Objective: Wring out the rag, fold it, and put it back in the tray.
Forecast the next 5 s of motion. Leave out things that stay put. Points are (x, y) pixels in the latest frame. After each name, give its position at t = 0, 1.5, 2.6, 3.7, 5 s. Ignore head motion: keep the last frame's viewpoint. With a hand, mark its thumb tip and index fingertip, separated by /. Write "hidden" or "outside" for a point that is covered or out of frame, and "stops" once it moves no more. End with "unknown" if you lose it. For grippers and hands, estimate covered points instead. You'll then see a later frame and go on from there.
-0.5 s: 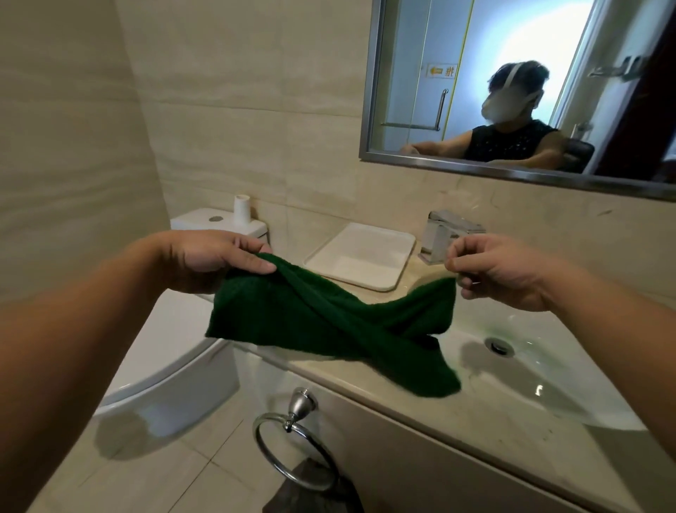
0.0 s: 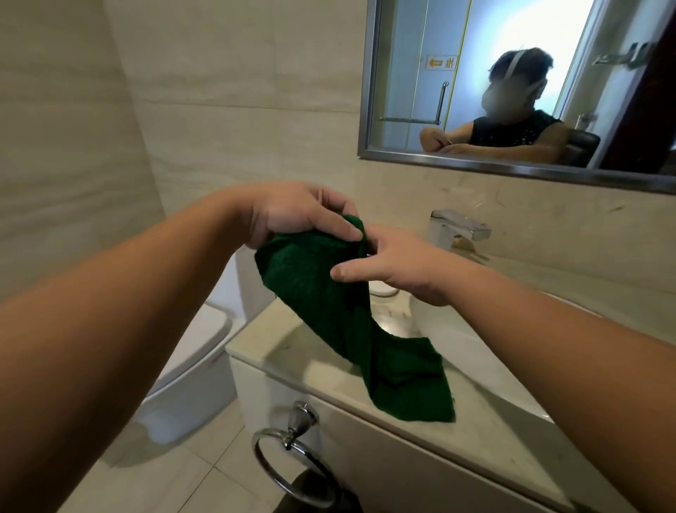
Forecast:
dark green rag: (349, 317) (353, 344) (335, 301) (363, 342) (365, 302)
left hand: (357, 241)/(354, 239) (283, 305)/(280, 306) (347, 265)/(348, 256) (332, 350)/(331, 349) (342, 306)/(348, 296)
right hand: (336, 276)/(328, 253) (433, 347)/(427, 340) (372, 224)/(360, 223) (396, 351)/(381, 350) (382, 295)/(381, 299)

